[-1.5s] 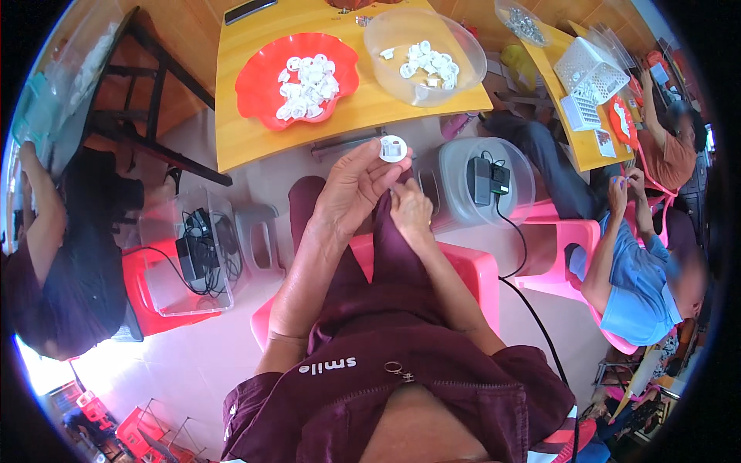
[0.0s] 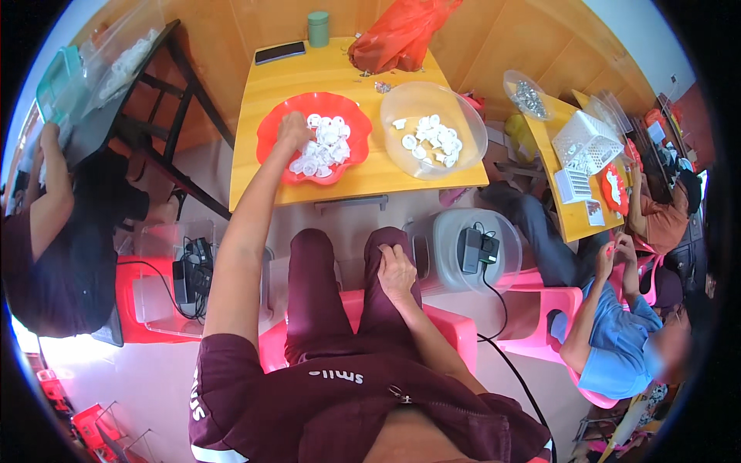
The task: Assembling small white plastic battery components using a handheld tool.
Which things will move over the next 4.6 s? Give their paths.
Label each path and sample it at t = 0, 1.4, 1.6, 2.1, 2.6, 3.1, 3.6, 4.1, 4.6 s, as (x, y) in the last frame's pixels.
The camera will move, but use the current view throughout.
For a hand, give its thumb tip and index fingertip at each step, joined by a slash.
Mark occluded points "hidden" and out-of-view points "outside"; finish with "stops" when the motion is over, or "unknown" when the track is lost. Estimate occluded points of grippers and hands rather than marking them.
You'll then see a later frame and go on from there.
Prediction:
round white plastic battery holder: hidden (329, 127) (359, 199) (391, 243) (400, 252) (390, 247) (398, 245) stops
small yellow-handled screwdriver: hidden (389, 254) (399, 272) (415, 277) (424, 281) stops
left hand: (314, 133)/(303, 127) (330, 138)/(331, 125) (360, 208)/(366, 191) (392, 248)/(394, 225) (391, 259)/(401, 235) (379, 255)/(388, 231) (392, 257)/(397, 230) stops
right hand: (384, 256)/(384, 246) (390, 252)/(387, 246) (393, 235)/(387, 232) (402, 246)/(403, 236) (411, 252)/(412, 241) (417, 263)/(416, 236) (407, 261)/(409, 243) stops

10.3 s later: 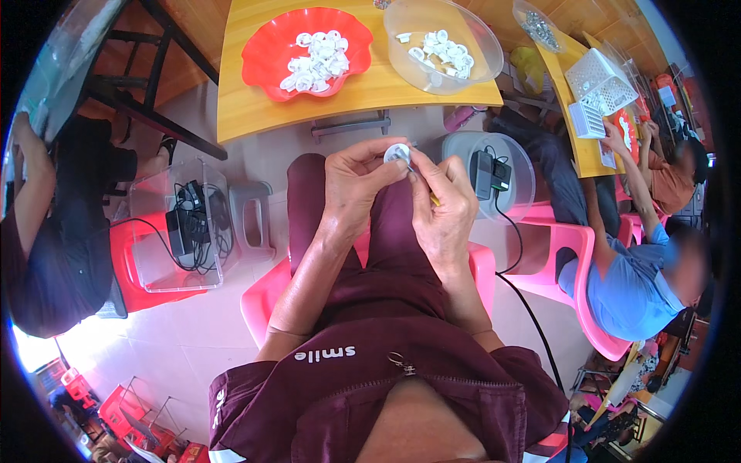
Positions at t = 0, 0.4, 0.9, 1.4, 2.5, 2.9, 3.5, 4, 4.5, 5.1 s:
small yellow-handled screwdriver: (430, 192) (428, 193) (425, 194) hidden (438, 188) (424, 175) (434, 190) (432, 190) (420, 172) (400, 183)
left hand: (404, 164)/(402, 139) (402, 164)/(402, 140) (402, 162)/(401, 142) (399, 164)/(401, 145) (379, 147)/(404, 146) (386, 152)/(402, 144) (388, 153)/(402, 142) (391, 155)/(402, 141) (400, 161)/(408, 143) (425, 59)/(424, 54)
right hand: (416, 174)/(414, 149) (416, 175)/(413, 148) (415, 176)/(414, 151) (413, 180)/(410, 157) (428, 178)/(424, 160) (425, 180)/(420, 163) (427, 180)/(426, 169) (425, 175)/(425, 167) (424, 175)/(423, 167) (405, 186)/(405, 181)

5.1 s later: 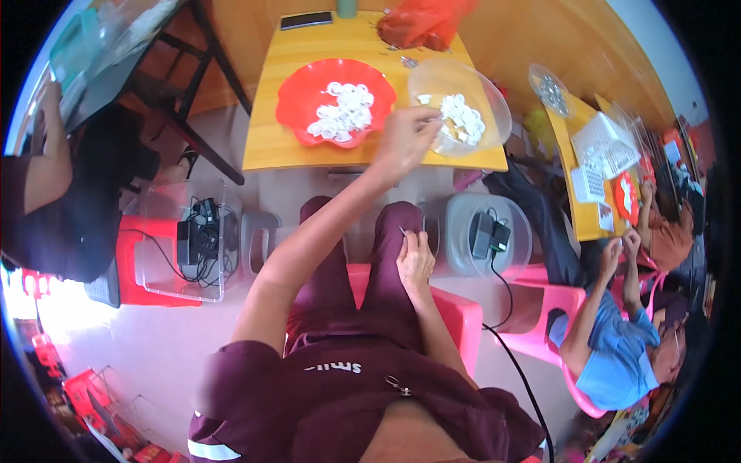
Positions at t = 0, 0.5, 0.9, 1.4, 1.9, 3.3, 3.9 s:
round white plastic battery holder: hidden hidden hidden hidden hidden (412, 206) (401, 224)
small yellow-handled screwdriver: (404, 234) (406, 229) (407, 227) (408, 227) (407, 226) (425, 210) (423, 227)
left hand: (440, 123)/(440, 117) (375, 78)/(372, 73) (338, 104)/(339, 98) (362, 111)/(356, 104) (355, 97)/(346, 85) (408, 221)/(409, 191) (392, 214)/(399, 207)
right hand: (408, 238)/(409, 233) (410, 234)/(411, 227) (410, 232)/(412, 225) (410, 232)/(412, 226) (410, 232)/(412, 226) (424, 220)/(427, 203) (412, 221)/(413, 207)

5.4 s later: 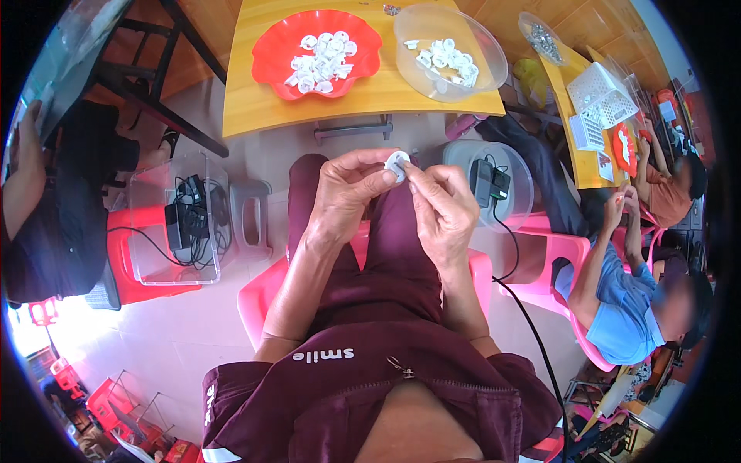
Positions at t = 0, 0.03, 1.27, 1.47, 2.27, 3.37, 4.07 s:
small yellow-handled screwdriver: (408, 174) (408, 174) (431, 202) (431, 203) hidden hidden (424, 209)

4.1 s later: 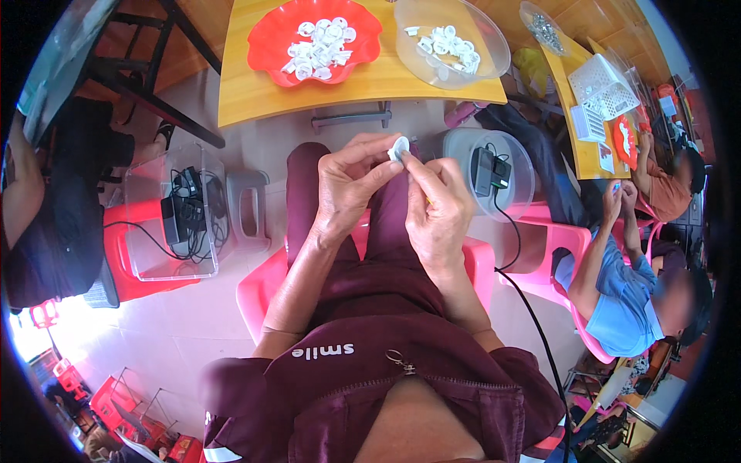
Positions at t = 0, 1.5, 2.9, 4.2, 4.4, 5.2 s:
small yellow-handled screwdriver: (427, 198) hidden (423, 183) (421, 185) (421, 185) (428, 180)
left hand: (400, 166)/(401, 136) (395, 159)/(393, 132) (397, 159)/(393, 132) (397, 162)/(396, 138) (395, 160)/(395, 138) (381, 143)/(402, 138)

